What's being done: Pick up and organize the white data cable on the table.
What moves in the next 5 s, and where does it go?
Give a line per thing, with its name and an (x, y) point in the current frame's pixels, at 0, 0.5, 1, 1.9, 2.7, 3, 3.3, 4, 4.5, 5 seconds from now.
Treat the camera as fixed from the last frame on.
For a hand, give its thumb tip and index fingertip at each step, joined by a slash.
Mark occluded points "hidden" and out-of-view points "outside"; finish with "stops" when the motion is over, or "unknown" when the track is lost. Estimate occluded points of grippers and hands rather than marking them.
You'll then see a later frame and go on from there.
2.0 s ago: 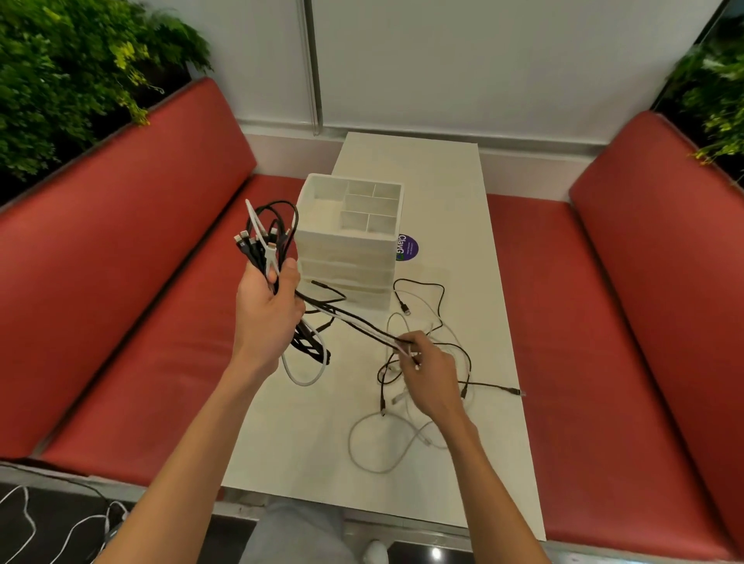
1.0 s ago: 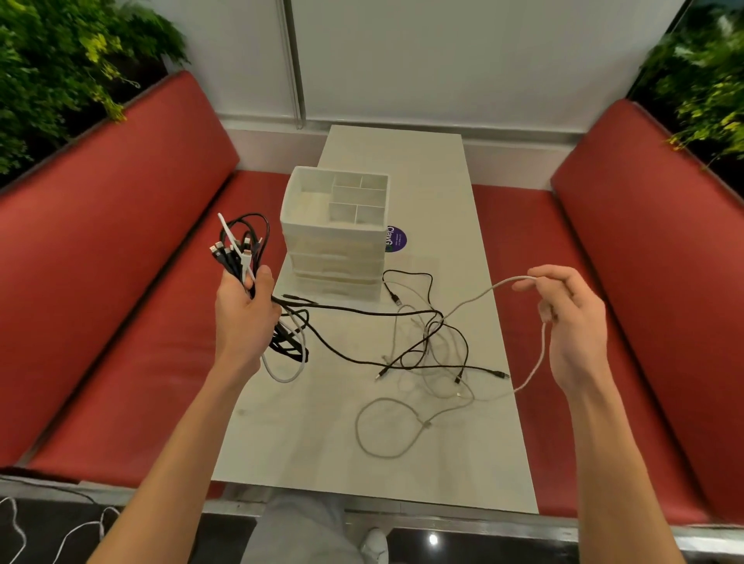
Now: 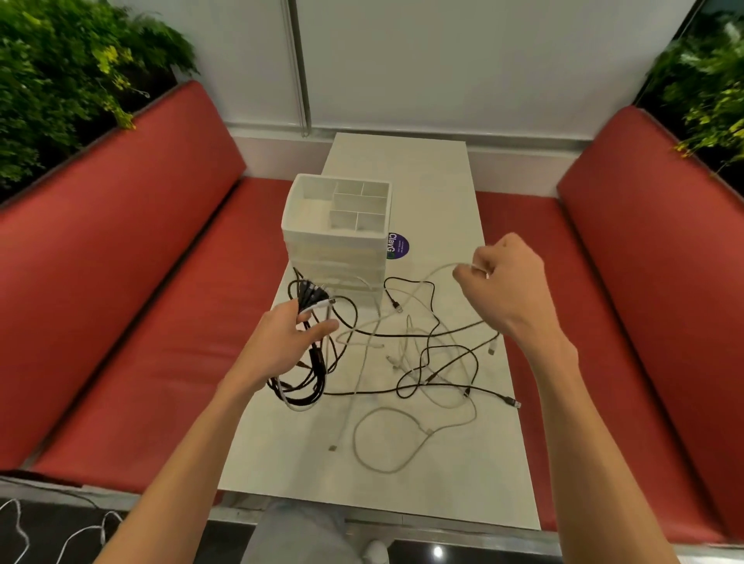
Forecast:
bundle of black and white cables: (309, 343) (310, 362) (316, 367) (334, 372) (345, 357) (343, 367) (342, 358) (350, 379) (353, 371) (358, 372)
white data cable: (465, 270) (445, 367) (440, 367) (438, 348) (356, 362) (352, 339) hidden hidden hidden hidden
left hand: (342, 319)/(315, 322) (301, 295)/(308, 299) (304, 302)/(286, 320) (324, 316)/(305, 337) (344, 326)/(361, 328) (341, 339)/(353, 352) (355, 343)/(374, 334) (354, 327)/(354, 351) (370, 304)/(368, 296) (360, 326)/(376, 333)
right hand: (462, 268)/(485, 289) (431, 402)/(460, 413) (396, 393)/(412, 396) (429, 337)/(425, 347) (364, 378)/(353, 367) (374, 341)/(370, 328) (332, 295)/(336, 320) (301, 286)/(333, 286) (325, 253)/(366, 279) (309, 257)/(307, 308)

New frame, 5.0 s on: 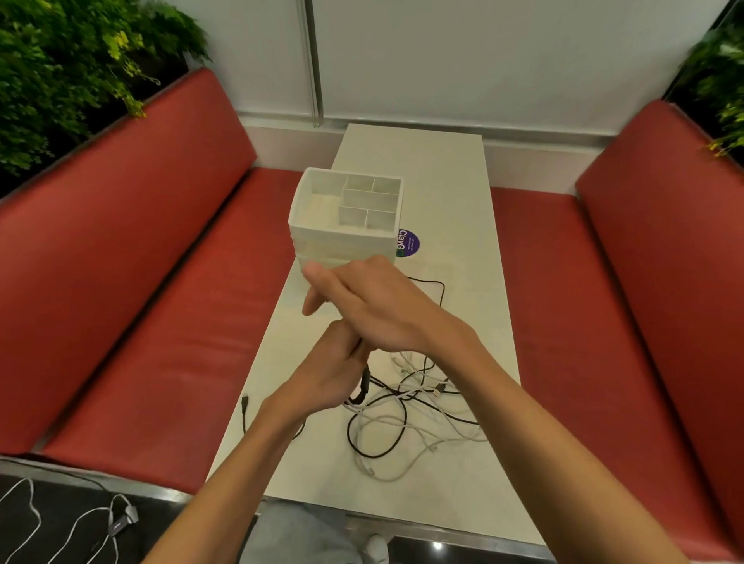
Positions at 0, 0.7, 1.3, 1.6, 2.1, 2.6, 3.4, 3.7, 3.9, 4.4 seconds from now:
bundle of black and white cables: (362, 384) (354, 384) (351, 347) (340, 341) (314, 334) (336, 345) (329, 280) (319, 270) (318, 263) (323, 251)
left hand: (366, 333)/(382, 342) (374, 323)/(380, 334) (344, 273)/(354, 291) (315, 252)/(330, 274) (216, 243)/(226, 279) (311, 281)/(298, 284) (320, 255)/(320, 287) (292, 266)/(294, 293) (275, 287)/(287, 291) (269, 271)/(277, 288)
right hand: (313, 263)/(310, 315) (351, 231)/(371, 290) (360, 250)/(352, 242) (363, 362)/(373, 364) (411, 339)/(393, 344) (402, 279)/(417, 303) (402, 282)/(415, 313) (414, 286)/(417, 298) (443, 246)/(425, 279) (439, 278)/(439, 267)

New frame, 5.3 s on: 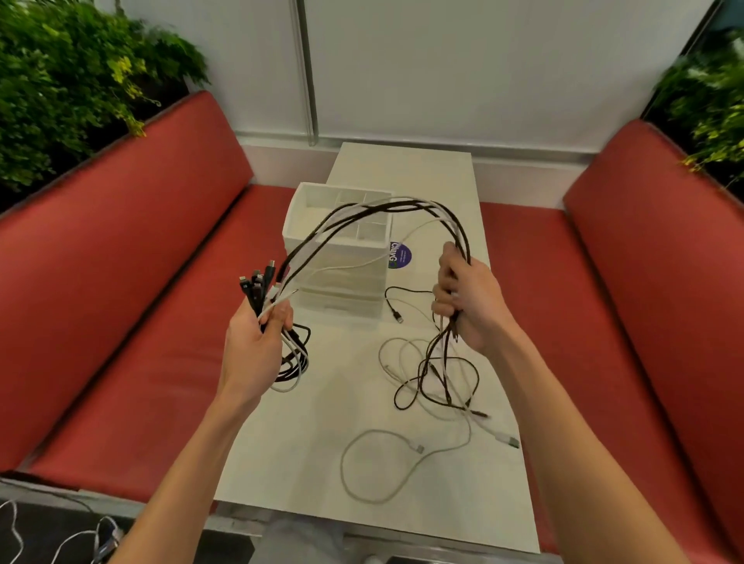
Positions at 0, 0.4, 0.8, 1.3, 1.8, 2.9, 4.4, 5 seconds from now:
bundle of black and white cables: (331, 233) (333, 235) (376, 247) (427, 359) (393, 398) (358, 401) (400, 450) (388, 453)
thin black USB cable: (435, 329) (435, 329) (435, 329) (435, 329) (435, 329) (435, 329) (430, 353) (444, 347)
left hand: (280, 303)/(288, 314) (299, 311)/(304, 328) (341, 307)/(346, 328) (372, 309)/(386, 325) (314, 317)/(294, 354) (283, 329)/(284, 382) (313, 367)/(310, 417) (318, 365)/(305, 411)
right hand: (440, 250)/(453, 271) (526, 145)/(498, 210) (606, 98)/(597, 192) (725, 202)/(721, 258) (596, 380)/(583, 418) (376, 410)/(392, 408) (477, 402)/(469, 392) (469, 360)/(469, 359)

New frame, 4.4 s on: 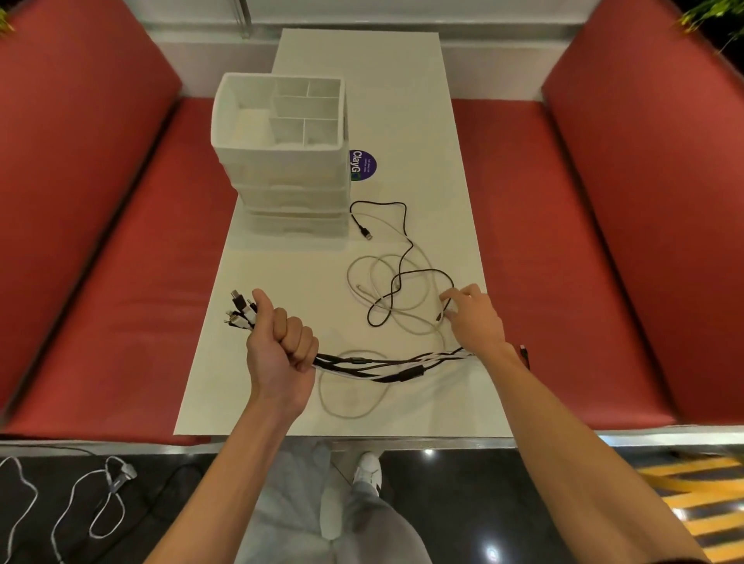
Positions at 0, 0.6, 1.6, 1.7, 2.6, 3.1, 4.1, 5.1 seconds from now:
bundle of black and white cables: (372, 367) (359, 372) (283, 282) (284, 277) (326, 343) (286, 287) (311, 299) (256, 234)
thin black USB cable: (402, 267) (416, 258) (398, 243) (399, 242) (397, 232) (395, 228) hidden (342, 216)
white data cable: (395, 273) (395, 273) (395, 273) (395, 273) (395, 273) (395, 273) hidden (378, 238)
left hand: (264, 293)/(269, 346) (270, 290)/(262, 341) (294, 284)/(327, 286) (304, 279)/(320, 285) (289, 301)/(302, 294) (232, 219)/(235, 251) (341, 275)/(329, 276) (239, 241)/(247, 260)
right hand: (453, 311)/(445, 302) (442, 268)/(443, 267) (298, 299)/(295, 297) (297, 304)/(295, 305) (220, 275)/(242, 277) (280, 327)/(272, 286) (340, 269)/(323, 235) (379, 185)/(364, 181)

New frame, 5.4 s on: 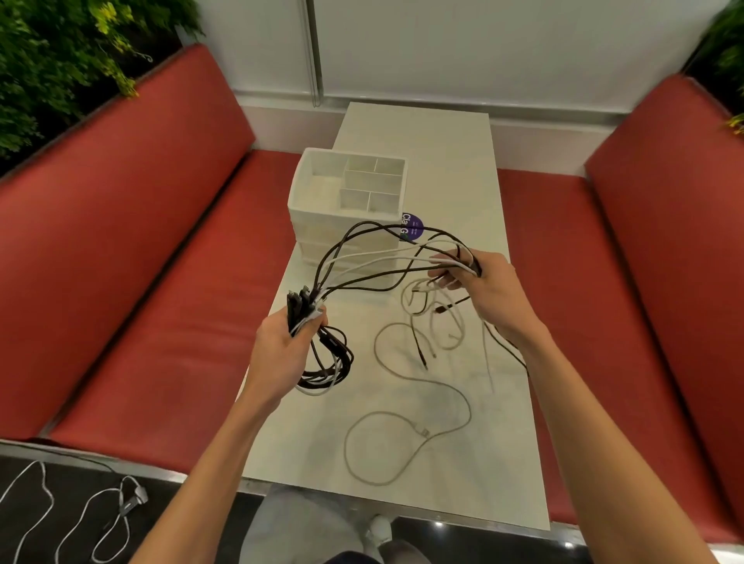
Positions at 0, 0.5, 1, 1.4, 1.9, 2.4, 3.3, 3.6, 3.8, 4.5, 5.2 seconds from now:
bundle of black and white cables: (328, 300) (337, 298) (340, 290) (334, 285) (336, 285) (373, 294) (367, 271) (378, 264) (381, 272) (381, 397) (339, 451)
thin black USB cable: (409, 279) (417, 292) (411, 277) (409, 258) (405, 265) (415, 330) (444, 306) hidden hidden hidden hidden
white data cable: (432, 309) (426, 331) (459, 330) (444, 293) (449, 306) (463, 336) (389, 324) (389, 324) (389, 324) (389, 324) (370, 341)
left hand: (317, 311)/(320, 326) (331, 302)/(336, 323) (340, 295)/(329, 325) (330, 292)/(320, 324) (334, 293)/(326, 321) (393, 314)/(375, 319) (331, 298)/(332, 303) (320, 291)/(321, 292) (374, 305)/(353, 258) (296, 296)/(282, 346) (262, 365)/(244, 410)
right hand: (454, 269)/(436, 264) (439, 263)/(414, 264) (436, 251)/(423, 258) (452, 236)/(443, 230) (437, 246)/(427, 236) (428, 262)/(421, 249) (535, 258)/(537, 234) (519, 252)/(550, 276) (558, 270)/(584, 286) (514, 386)/(500, 353) (344, 362)/(332, 355)

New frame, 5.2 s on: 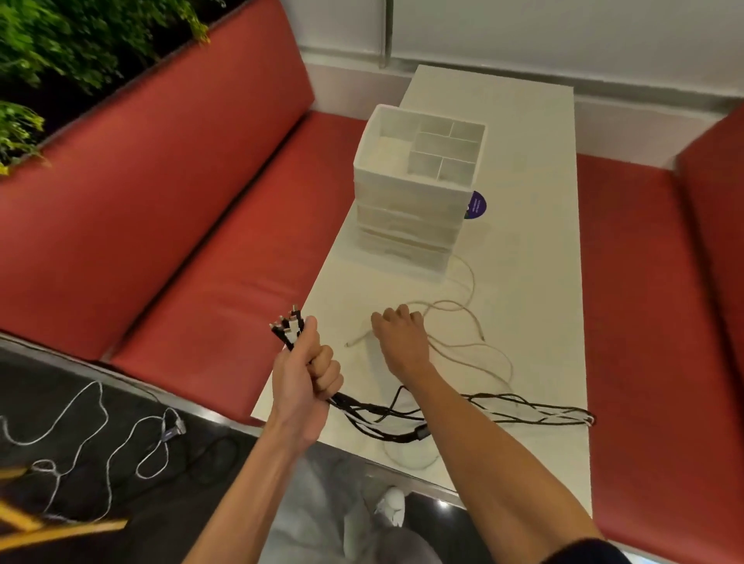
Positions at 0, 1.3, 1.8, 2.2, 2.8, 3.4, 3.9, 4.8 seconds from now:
bundle of black and white cables: (389, 421) (359, 333) (364, 333) (383, 333) (384, 348) (376, 348) (354, 324) (355, 316)
white data cable: (436, 314) (337, 193) (515, 110) (652, 157) (472, 308) hidden hidden hidden
white data cable: (488, 372) (488, 372) (488, 372) (488, 372) (488, 372) (448, 413) (424, 409) (434, 408)
left hand: (320, 322)/(298, 364) (255, 235)/(271, 263) (248, 242)/(264, 267) (272, 243)/(288, 267) (283, 253)/(292, 286) (312, 276)/(293, 293) (334, 252)/(367, 271) (372, 258)/(377, 270)
right hand: (391, 334)/(379, 325) (442, 303)/(462, 325) (717, 216)/outside outside (550, 370)/(543, 351) (458, 267)/(457, 269) (338, 264)/(350, 239) (356, 219)/(355, 198)

